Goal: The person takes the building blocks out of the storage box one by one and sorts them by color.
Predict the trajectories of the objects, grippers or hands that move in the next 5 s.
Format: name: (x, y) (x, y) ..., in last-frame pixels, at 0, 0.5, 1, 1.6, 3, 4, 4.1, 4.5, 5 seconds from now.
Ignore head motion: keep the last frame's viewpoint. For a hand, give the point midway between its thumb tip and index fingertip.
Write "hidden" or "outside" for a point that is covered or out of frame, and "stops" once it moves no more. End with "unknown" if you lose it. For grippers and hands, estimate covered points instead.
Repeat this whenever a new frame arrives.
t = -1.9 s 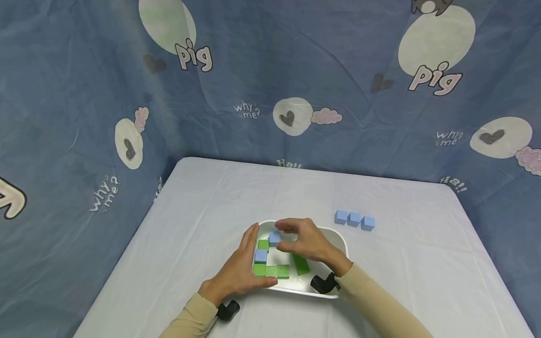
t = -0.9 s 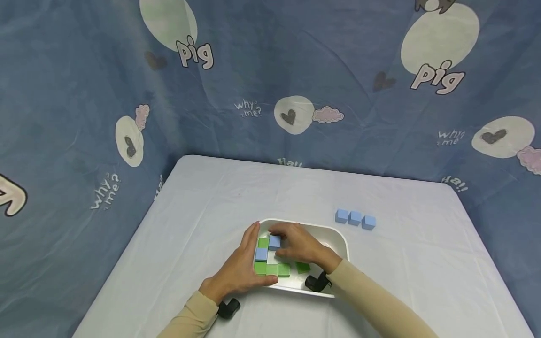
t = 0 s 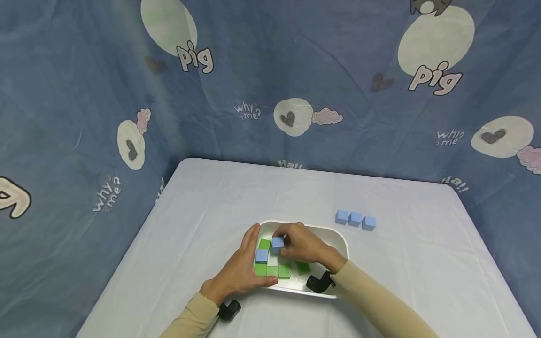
light blue cube block: (278, 245) (294, 226) (310, 219) (336, 207) (384, 204) (394, 214) (394, 215) (390, 221) (386, 224)
right hand: (269, 244) (284, 229) (300, 220) (326, 208) (373, 204) (382, 214) (382, 216) (379, 220) (375, 223)

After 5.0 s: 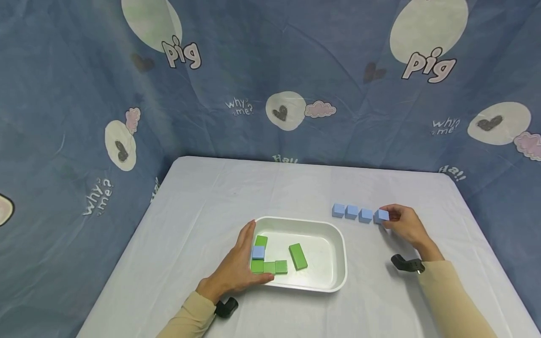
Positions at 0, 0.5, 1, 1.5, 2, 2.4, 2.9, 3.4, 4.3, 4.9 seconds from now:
right hand: (371, 216) (370, 217) (372, 210) (375, 200) (369, 197) (360, 199) (349, 201) (337, 205) (314, 212) (300, 215)

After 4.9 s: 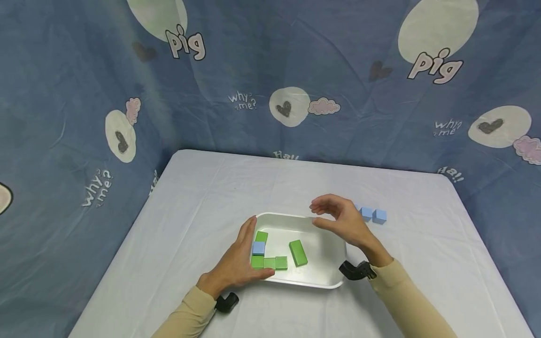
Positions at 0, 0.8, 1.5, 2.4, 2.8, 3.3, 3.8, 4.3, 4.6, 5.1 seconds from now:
right hand: (303, 212) (293, 216) (279, 222) (268, 228) (265, 229) (260, 233) (253, 240) (251, 250) (253, 251) (253, 245)

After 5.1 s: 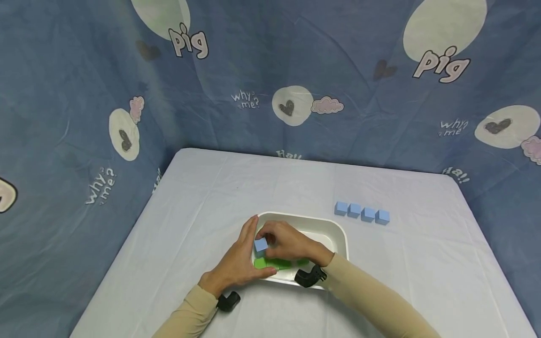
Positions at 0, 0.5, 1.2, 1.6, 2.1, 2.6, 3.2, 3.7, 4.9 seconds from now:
light blue cube block: (261, 247) (263, 241) (278, 225) (285, 224) (295, 219) (314, 210) (345, 204) (374, 201) (404, 213)
right hand: (255, 244) (256, 238) (271, 224) (277, 223) (287, 219) (307, 211) (337, 205) (364, 200) (395, 212)

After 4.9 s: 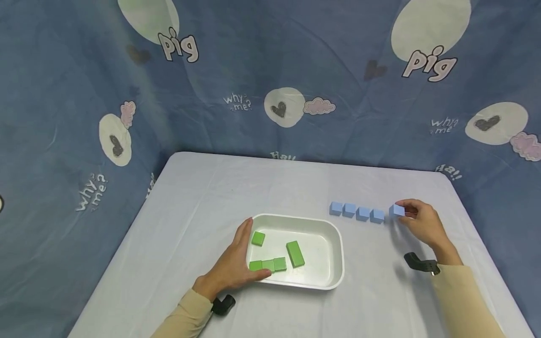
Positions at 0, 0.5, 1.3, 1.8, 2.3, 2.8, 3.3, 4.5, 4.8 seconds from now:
right hand: (388, 211) (385, 212) (382, 216) (390, 210) (377, 199) (361, 195) (345, 194) (297, 219) (288, 223)

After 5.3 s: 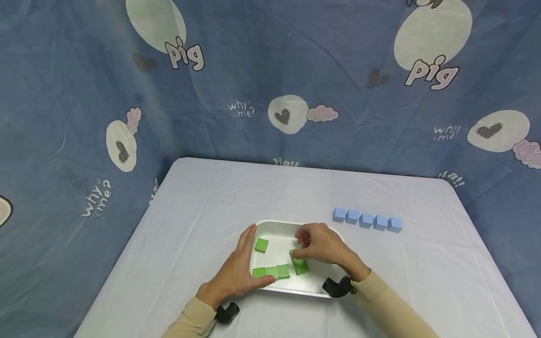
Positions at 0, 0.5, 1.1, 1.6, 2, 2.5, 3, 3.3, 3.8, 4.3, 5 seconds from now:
long green rectangular block: (299, 263) (298, 261) (296, 257) (299, 252) (313, 236) (330, 223) (347, 221) (348, 226) (344, 231) stops
right hand: (286, 248) (288, 261) (296, 257) (298, 254) (308, 240) (324, 226) (340, 222) (342, 225) (337, 231) (336, 232) (339, 216)

